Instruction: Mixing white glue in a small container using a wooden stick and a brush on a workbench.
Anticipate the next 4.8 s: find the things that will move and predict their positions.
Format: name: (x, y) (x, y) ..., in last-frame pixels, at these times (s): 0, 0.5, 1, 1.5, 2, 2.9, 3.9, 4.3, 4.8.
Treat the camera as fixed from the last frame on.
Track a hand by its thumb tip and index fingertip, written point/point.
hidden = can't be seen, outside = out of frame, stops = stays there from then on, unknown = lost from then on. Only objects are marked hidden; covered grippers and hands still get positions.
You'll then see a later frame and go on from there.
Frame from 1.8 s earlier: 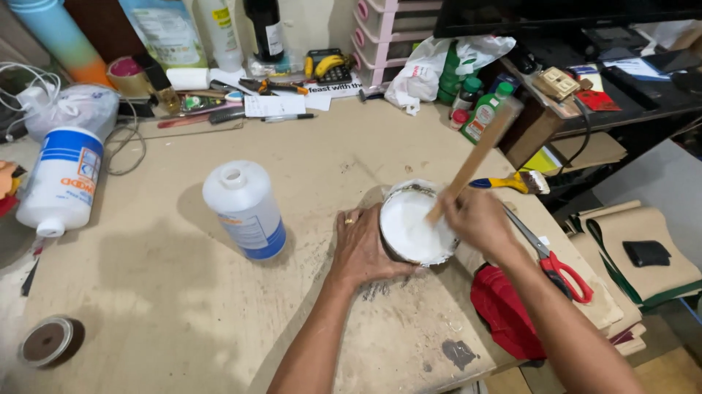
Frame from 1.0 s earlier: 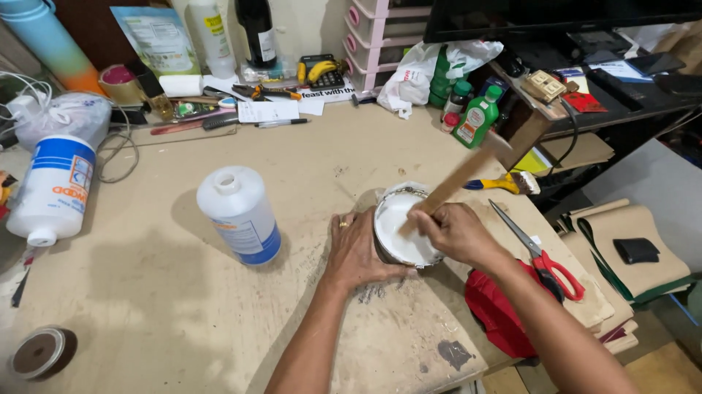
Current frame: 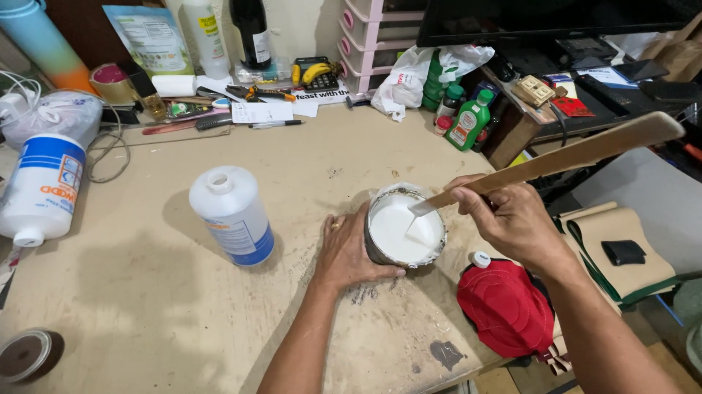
wooden stirring stick: (537, 167) (483, 169) (437, 184) (413, 183) (384, 150) (377, 143) stops
yellow and blue paintbrush: (497, 186) (497, 186) (497, 186) (497, 186) (501, 173) (502, 232) (447, 270) (448, 271) (446, 266)
left hand: (406, 277)/(368, 202) (406, 277)/(369, 204) (399, 278)/(372, 203) (414, 199)/(414, 198) (395, 172)/(401, 168) (389, 166)/(396, 163) stops
right hand: (455, 191)/(459, 212) (423, 197)/(430, 224) (404, 211)/(414, 226) (459, 206)/(452, 183) (495, 183)/(498, 179) (502, 238)/(501, 227) (445, 300)/(441, 296) (442, 297)/(440, 294) (446, 293)/(442, 287)

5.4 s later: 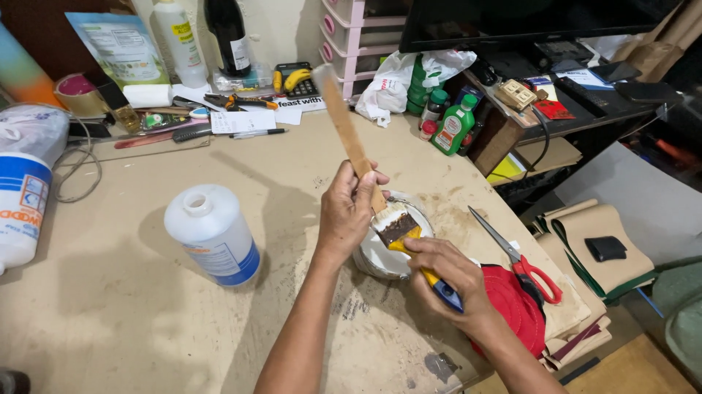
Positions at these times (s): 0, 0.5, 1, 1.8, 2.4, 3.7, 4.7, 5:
wooden stirring stick: (352, 144) (341, 148) (336, 151) (331, 156) (339, 147) (335, 145) (349, 137) (355, 140)
yellow and blue paintbrush: (417, 254) (423, 264) (423, 268) (453, 262) (453, 251) (430, 250) (449, 249) (444, 241)
left hand: (373, 173)/(377, 169) (366, 172)/(368, 170) (360, 171)/(362, 165) (355, 173)/(361, 189) (333, 151)/(360, 189) (336, 143)/(364, 184) (348, 140)/(367, 187) (354, 143)/(377, 191)
right hand: (415, 270)/(409, 262) (420, 282)/(415, 273) (423, 286)/(417, 277) (448, 274)/(444, 270) (451, 266)/(450, 262) (430, 267)/(428, 262) (448, 264)/(446, 259) (442, 249)/(442, 241)

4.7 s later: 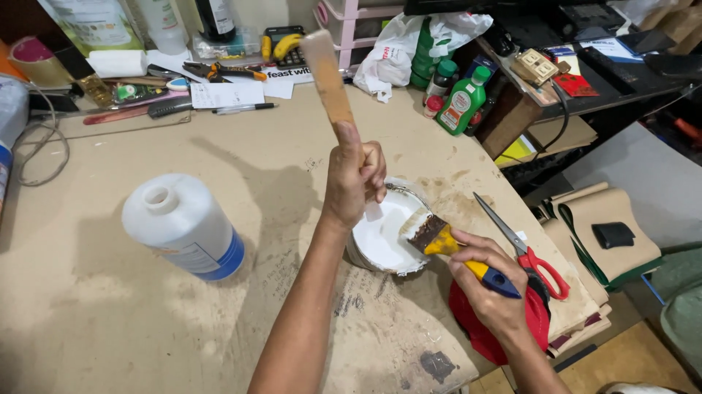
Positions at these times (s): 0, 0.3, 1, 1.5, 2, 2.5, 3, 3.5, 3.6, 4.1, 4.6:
wooden stirring stick: (344, 123) (353, 127) (362, 123) (344, 126) (375, 107) (383, 109) (384, 103) (392, 108) (386, 105) (329, 86) (512, 103)
yellow and blue paintbrush: (456, 251) (451, 243) (440, 242) (441, 256) (439, 264) (450, 251) (437, 240) (436, 231) (432, 236) (450, 255) (456, 267)
left hand: (343, 128)/(366, 181) (351, 131)/(377, 186) (358, 133)/(379, 184) (335, 127)/(364, 176) (370, 124)/(388, 143) (385, 130)/(402, 121) (384, 126)/(402, 144) (391, 130)/(406, 150) (387, 129)/(403, 146) (337, 113)/(365, 102) (503, 113)/(520, 81)
right hand: (454, 265)/(451, 259) (448, 249)/(448, 240) (433, 250)/(437, 239) (434, 264)/(436, 253) (436, 278)/(437, 270) (447, 265)/(447, 256) (432, 250)/(433, 239) (431, 247)/(432, 235) (427, 250)/(428, 238) (445, 270)/(446, 257) (452, 281)/(455, 270)

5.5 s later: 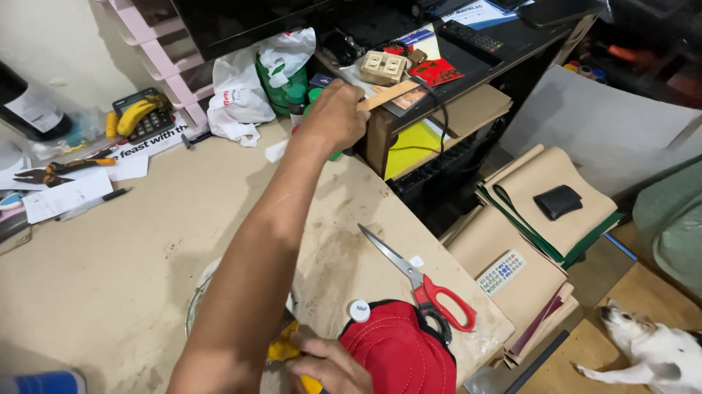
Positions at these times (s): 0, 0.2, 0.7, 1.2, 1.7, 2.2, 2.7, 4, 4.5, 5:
wooden stirring stick: (342, 114) (358, 105) (396, 94) stops
yellow and blue paintbrush: (287, 352) (291, 349) (290, 362) (289, 375) (293, 385) (294, 388) (299, 393) (277, 372) (297, 307) (264, 348)
left hand: (365, 110)/(361, 116) (382, 103)/(378, 96) (395, 100)/(402, 103) (256, 309)/(261, 306) (233, 348)/(236, 365) (238, 346)/(231, 367) (260, 344)/(237, 382) unknown
right hand: (288, 370)/(282, 371) (293, 377)/(290, 347) (299, 378)/(287, 372) outside/(286, 385) outside outside outside outside/(271, 390) (281, 318)/(289, 307) (245, 387)/(247, 359)

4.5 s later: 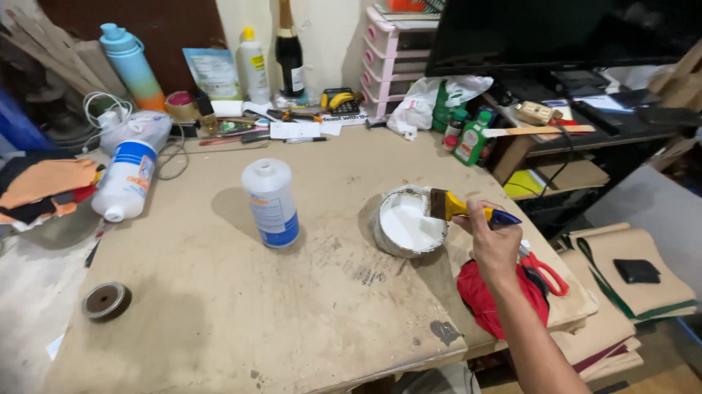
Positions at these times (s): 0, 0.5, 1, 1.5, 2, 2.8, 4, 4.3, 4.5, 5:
yellow and blue paintbrush: (467, 211) (447, 222) (453, 256) (461, 197) (454, 191) (443, 181) stops
small round container of white glue: (410, 222) (410, 222) (407, 223) (423, 179) (424, 159) stops
right hand: (472, 201)/(471, 203) (444, 229)/(444, 219) (451, 271)/(449, 254) (458, 205)/(459, 193) (455, 214)/(453, 190) (477, 253)/(472, 243) (266, 171)/(259, 167) (239, 144)/(277, 160) (269, 159)/(247, 136) (272, 179)/(259, 173)

